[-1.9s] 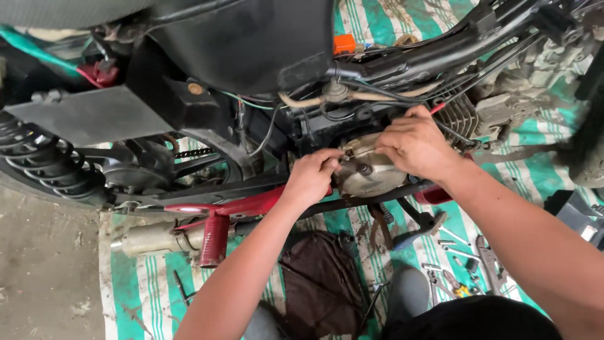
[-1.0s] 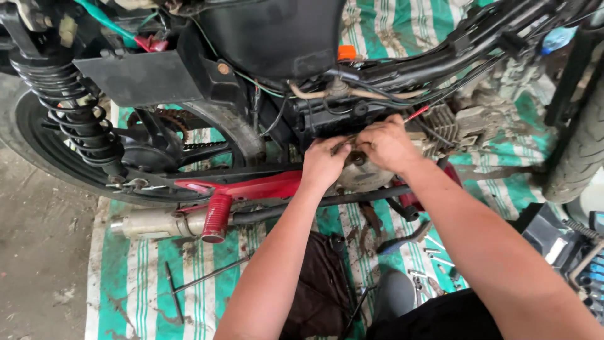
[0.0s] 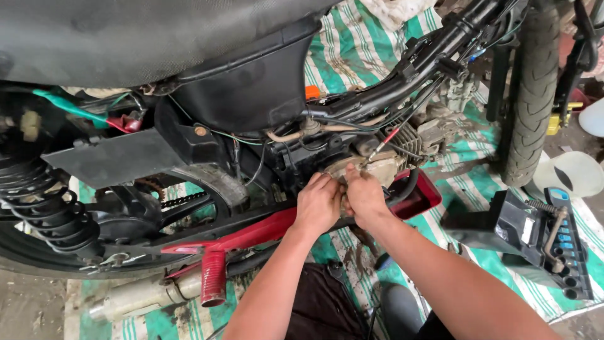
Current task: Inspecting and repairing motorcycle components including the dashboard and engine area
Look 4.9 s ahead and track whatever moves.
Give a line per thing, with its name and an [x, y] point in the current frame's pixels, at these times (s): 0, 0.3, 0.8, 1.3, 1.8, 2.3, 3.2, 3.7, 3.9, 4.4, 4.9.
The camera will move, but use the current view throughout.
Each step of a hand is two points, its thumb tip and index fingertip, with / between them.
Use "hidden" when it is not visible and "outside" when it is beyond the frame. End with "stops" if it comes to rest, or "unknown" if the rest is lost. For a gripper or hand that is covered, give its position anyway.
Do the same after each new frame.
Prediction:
left hand: [342, 188]/[336, 194] [340, 186]/[333, 194] [336, 186]/[331, 197] [337, 191]/[332, 202] [296, 188]/[301, 178] [319, 191]/[315, 181] [322, 184]/[320, 174] stops
right hand: [351, 165]/[342, 186] [354, 166]/[348, 179] [343, 176]/[342, 190] [340, 190]/[340, 183] [330, 171]/[333, 184] [329, 174]/[334, 182] [333, 175]/[338, 183] [341, 178]/[347, 182] [346, 165]/[347, 177] [345, 162]/[346, 170] [345, 163]/[344, 171]

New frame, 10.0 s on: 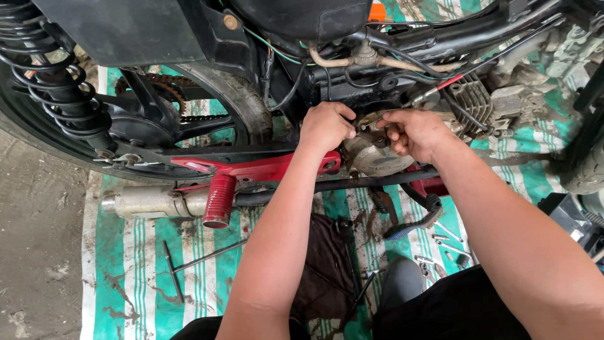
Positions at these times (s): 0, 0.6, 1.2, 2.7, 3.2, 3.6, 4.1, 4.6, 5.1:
left hand: [353, 134]/[354, 118] [354, 134]/[355, 117] [353, 133]/[355, 117] [365, 125]/[368, 111] [356, 115]/[367, 110] [357, 119]/[368, 111] [346, 132]/[341, 130] [356, 137]/[362, 145] [355, 142]/[358, 144]

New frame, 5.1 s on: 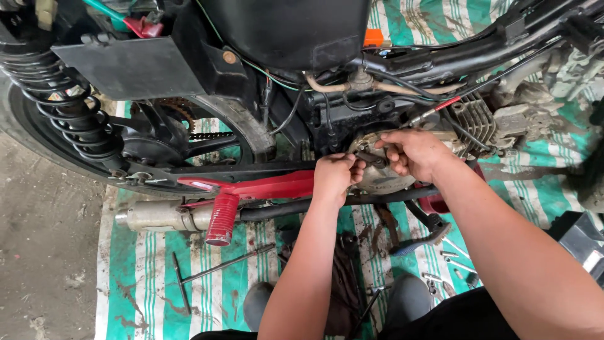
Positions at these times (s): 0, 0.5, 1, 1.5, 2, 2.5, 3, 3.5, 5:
left hand: [354, 156]/[358, 158] [355, 155]/[361, 158] [356, 156]/[366, 160] [368, 140]/[366, 155] [364, 146]/[361, 147] [368, 167]/[366, 168] [368, 166]/[376, 173] stops
right hand: [381, 136]/[378, 144] [384, 136]/[379, 144] [384, 137]/[380, 145] [385, 137]/[381, 146] [382, 143]/[380, 136] [377, 144]/[381, 144] [375, 147]/[380, 148] [377, 155]/[378, 156] [367, 148]/[372, 155]

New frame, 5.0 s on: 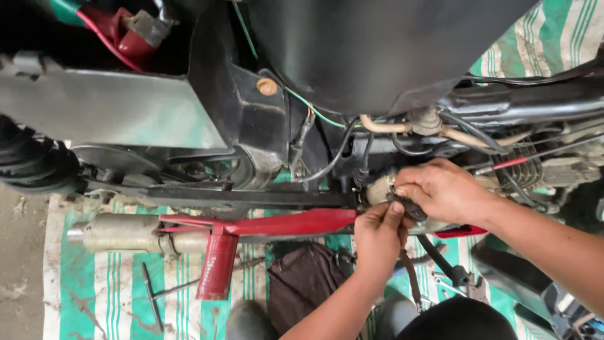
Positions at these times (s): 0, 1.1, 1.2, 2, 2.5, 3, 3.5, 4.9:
clutch cable with red sleeve: [510, 163] [515, 170] [516, 169] [535, 194] [531, 189] [530, 188] [528, 186] [528, 184]
left hand: [398, 202]/[408, 224] [400, 199]/[392, 194] [398, 197]/[390, 189] [396, 189]/[393, 185] [398, 189]/[397, 185] [396, 188]/[398, 185] [395, 187]/[398, 184] [396, 190]/[402, 207]
right hand: [400, 187]/[403, 194] [405, 182]/[395, 183] [404, 180]/[393, 180] [427, 240]/[427, 206] [422, 221]/[424, 206] [421, 218]/[423, 205] [423, 220]/[422, 203] [436, 225]/[436, 220]

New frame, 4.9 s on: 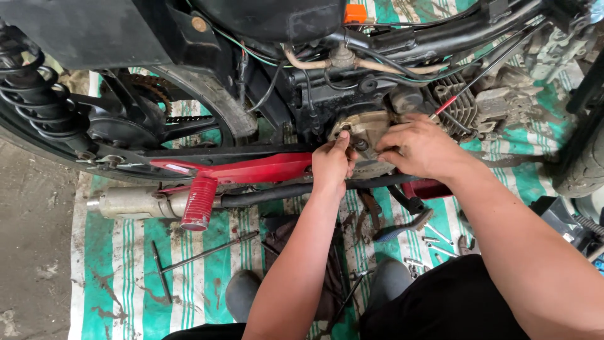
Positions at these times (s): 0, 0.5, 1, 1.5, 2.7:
right hand: [381, 157]/[380, 152] [370, 153]/[367, 141] [369, 148]/[366, 141] [370, 146]/[366, 140] [377, 151]/[378, 147]

